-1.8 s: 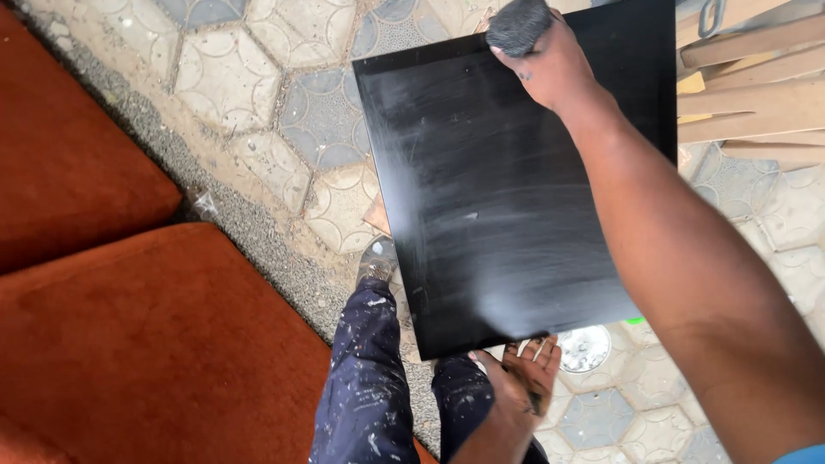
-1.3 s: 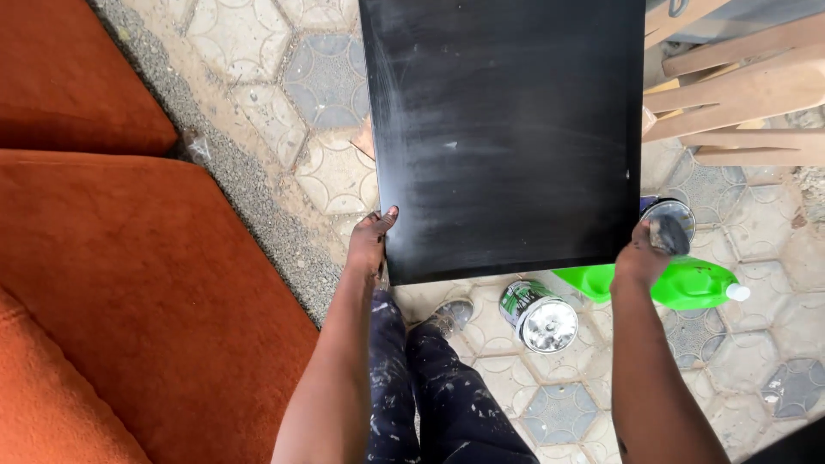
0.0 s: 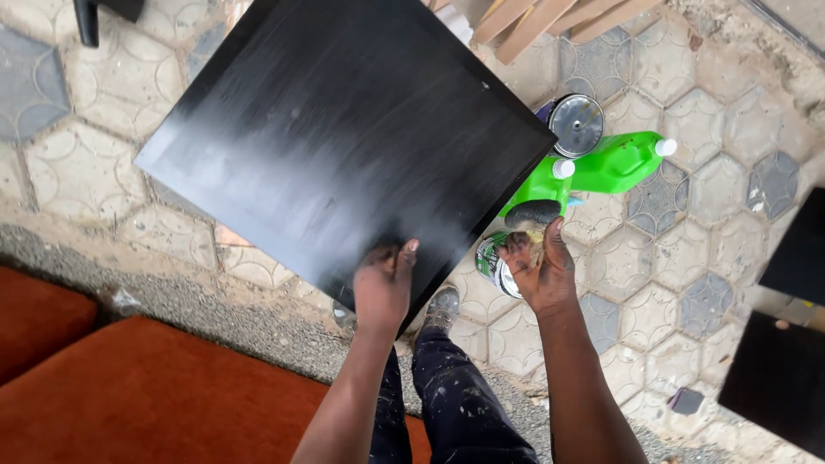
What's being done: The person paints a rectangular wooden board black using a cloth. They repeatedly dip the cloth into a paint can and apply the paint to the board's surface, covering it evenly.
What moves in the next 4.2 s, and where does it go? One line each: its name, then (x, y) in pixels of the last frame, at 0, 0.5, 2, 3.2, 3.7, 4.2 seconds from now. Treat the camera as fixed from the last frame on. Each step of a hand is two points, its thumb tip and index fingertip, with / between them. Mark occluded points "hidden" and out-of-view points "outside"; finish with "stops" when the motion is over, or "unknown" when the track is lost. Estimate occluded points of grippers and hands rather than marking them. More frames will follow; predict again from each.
black-stained cloth pad: (532, 217) (577, 151) (578, 131) (567, 125) (574, 126) (564, 176)
left hand: (416, 248)/(414, 265) (485, 110)/(466, 74) (491, 118)/(480, 91) (498, 130)/(484, 96) (496, 121)/(484, 92) (497, 118)/(483, 85)
right hand: (557, 220)/(529, 229) (567, 169)/(576, 172) (564, 146)/(573, 142) (554, 137)/(568, 132) (562, 137)/(573, 124) (567, 187)/(562, 180)

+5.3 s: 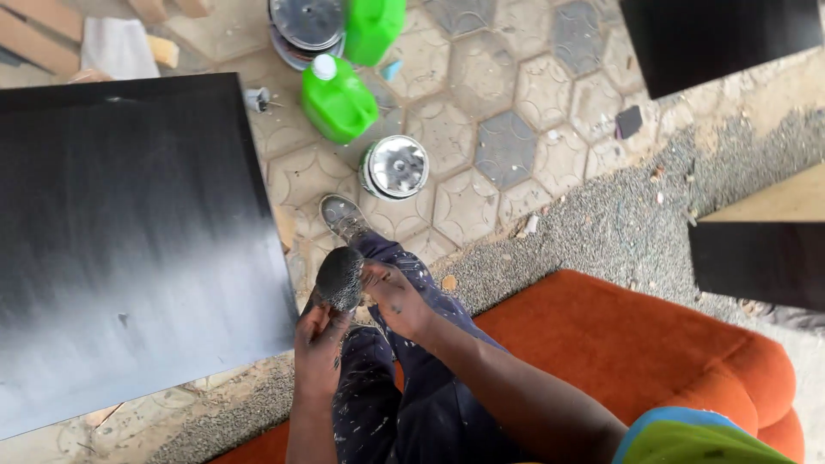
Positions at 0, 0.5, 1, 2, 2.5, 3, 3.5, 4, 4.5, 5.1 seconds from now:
black-stained cloth pad: (339, 278) (491, 276) (678, 170) (629, 109) (596, 102) (565, 151) (321, 181) (303, 196) (303, 194) (276, 294)
dark sandpaper sheets: (628, 122) (628, 122) (628, 122) (632, 118) (617, 117) (585, 126) (408, 46) (321, 57) (359, 46) (395, 204)
left hand: (349, 309)/(347, 280) (493, 293)/(481, 271) (684, 178)/(680, 194) (638, 118)/(634, 121) (616, 109)/(607, 107) (595, 160)/(577, 145) (350, 164)/(354, 161) (321, 174)/(322, 173) (320, 170)/(322, 169) (279, 265)/(289, 255)
right hand: (365, 282)/(377, 290) (527, 281)/(518, 288) (715, 199)/(699, 200) (628, 115)/(622, 118) (648, 120)/(649, 116) (593, 124)/(586, 132) (417, 57)/(412, 53) (321, 86)/(309, 80) (362, 70)/(350, 63) (402, 232)/(364, 227)

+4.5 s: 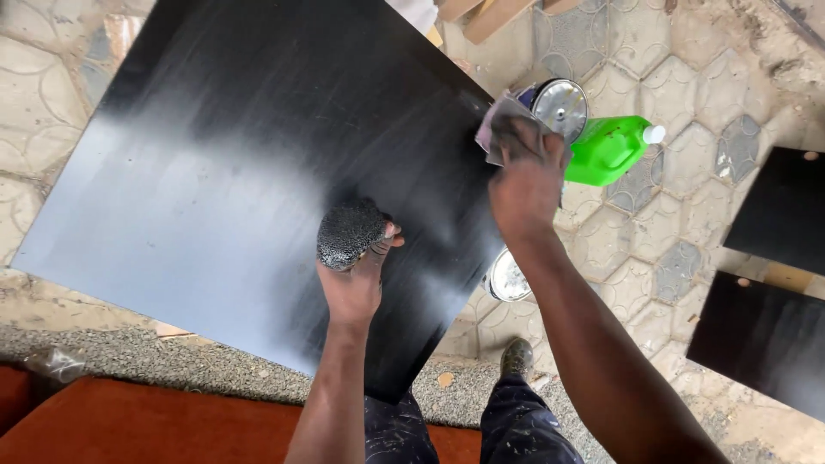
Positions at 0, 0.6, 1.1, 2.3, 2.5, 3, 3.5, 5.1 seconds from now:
black-stained cloth pad: (349, 233) (214, 315) (148, 398) (41, 442) (67, 385) (256, 262) (267, 266) (525, 286)
dark sandpaper sheets: (513, 131) (414, 293) (352, 313) (199, 220) outside (515, 155) (419, 115) (553, 107)
green plastic jug: (549, 206) (549, 206) (549, 206) (549, 206) (549, 206) (549, 206) (549, 206) (513, 195)
left hand: (391, 226)/(394, 226) (249, 283)/(271, 279) (178, 352)/(168, 350) (63, 410)/(109, 383) (106, 356)/(154, 339) (302, 244)/(325, 255) (304, 241)/(325, 254) (545, 293)/(548, 290)
right hand: (505, 159)/(499, 141) (402, 336)/(372, 301) (347, 310)/(335, 261) (161, 294)/(105, 253) (221, 30)/outside (465, 155)/(488, 132) (384, 139)/(396, 92) (535, 205)/(522, 200)

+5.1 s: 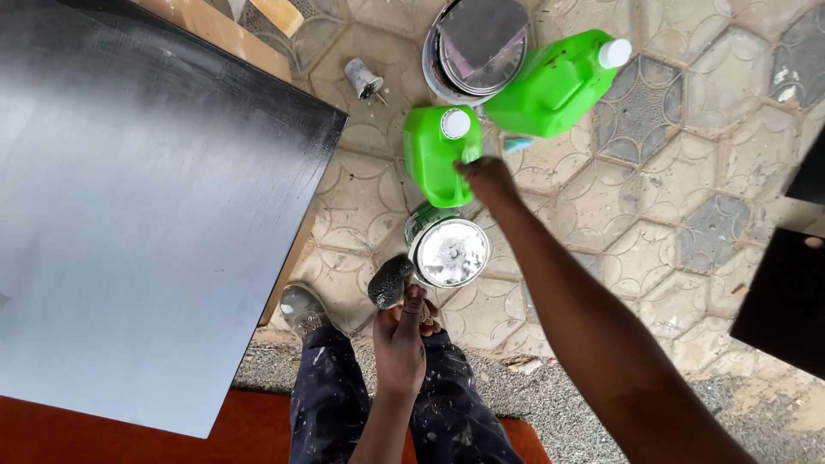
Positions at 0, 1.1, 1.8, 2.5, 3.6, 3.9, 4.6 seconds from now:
black-stained cloth pad: (391, 281) (396, 206) (374, 162) (370, 174) (342, 225) (337, 234) (350, 277)
dark sandpaper sheets: (482, 31) (482, 31) (427, 154) (397, 145) (376, 223) (371, 233) (374, 285)
green plastic jug: (442, 155) (373, 91) stops
blue-labelled paint can: (474, 58) (474, 58) (474, 58) (474, 58) (443, 135) (426, 174) (426, 176)
left hand: (414, 290)/(427, 284) (415, 216)/(421, 208) (396, 175)/(391, 177) (394, 176)/(389, 166) (367, 219)/(361, 219) (362, 223)/(360, 230) (374, 281)/(369, 287)
right hand: (475, 165)/(460, 160) (413, 61)/(416, 42) (446, 127)/(453, 122) (410, 167)/(409, 155) (476, 176)/(471, 154) (471, 185)/(474, 174) (401, 285)/(412, 258)

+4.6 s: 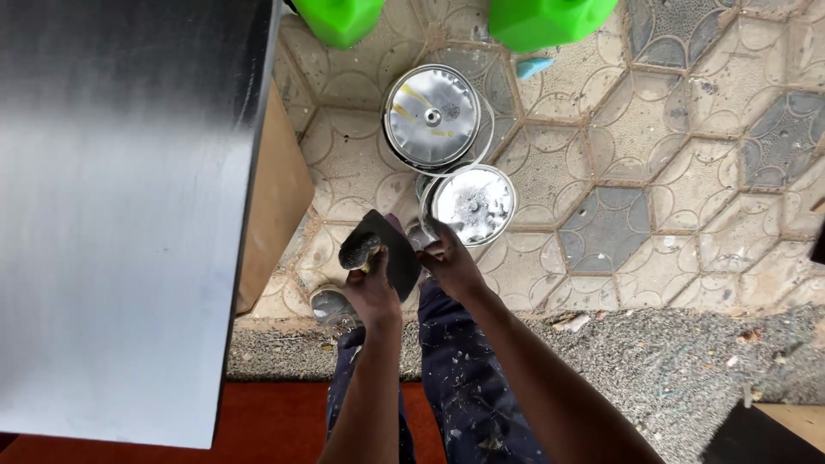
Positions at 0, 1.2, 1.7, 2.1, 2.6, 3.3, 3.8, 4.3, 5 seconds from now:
black-stained cloth pad: (360, 250) (346, 264) (344, 262) (346, 265) (351, 256) (379, 188) (381, 267) (397, 255) (434, 253)
dark sandpaper sheets: (388, 255) (380, 260) (385, 256) (390, 259) (394, 250) (428, 208) (429, 269) (437, 264) (494, 190)
green-labelled paint can: (467, 204) (460, 119) (446, 120) stops
round metal can lid: (473, 205) (474, 124) (452, 122) (463, 115) (460, 122) (460, 139) (511, 241) (526, 169) (524, 146)
left hand: (388, 251)/(383, 259) (374, 268)/(370, 265) (373, 257)/(380, 268) (376, 254)/(382, 282) (380, 259)/(384, 264) (411, 183)/(413, 199) (409, 264)/(407, 296) (418, 263)/(424, 272) (456, 270)/(454, 284)
right hand: (420, 251)/(429, 219) (482, 166)/(501, 187) (461, 160)/(486, 169) (478, 153)/(496, 152) (503, 196)/(514, 159) (513, 118)/(536, 102) (591, 250)/(591, 254) (531, 211)/(531, 209) (509, 237)/(503, 234)

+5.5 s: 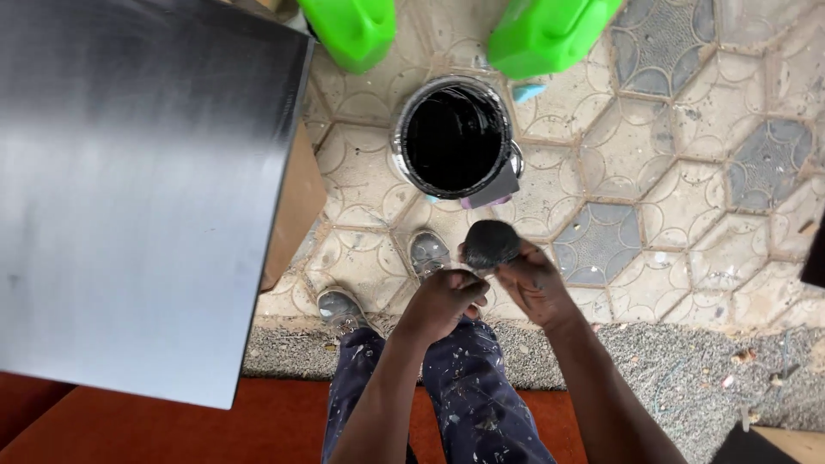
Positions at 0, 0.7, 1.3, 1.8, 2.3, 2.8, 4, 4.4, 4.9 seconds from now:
black-stained cloth pad: (490, 245) (442, 196) (453, 126) (449, 127) (451, 150) (451, 152) (347, 242) (213, 287) (253, 242)
left hand: (489, 281)/(489, 288) (199, 185)/(248, 163) (390, 208)/(391, 198) (394, 199)/(404, 192) (392, 198)/(410, 186) (390, 197)/(409, 184) (139, 369)/(157, 387) (99, 382)/(113, 380) (105, 386)/(141, 371)
right hand: (491, 250)/(475, 240) (453, 199)/(447, 185) (455, 123)/(463, 124) (454, 122)/(461, 128) (461, 137)/(461, 135) (444, 136)/(449, 141) (362, 240)/(341, 221) (211, 280)/(212, 263) (242, 259)/(257, 231)

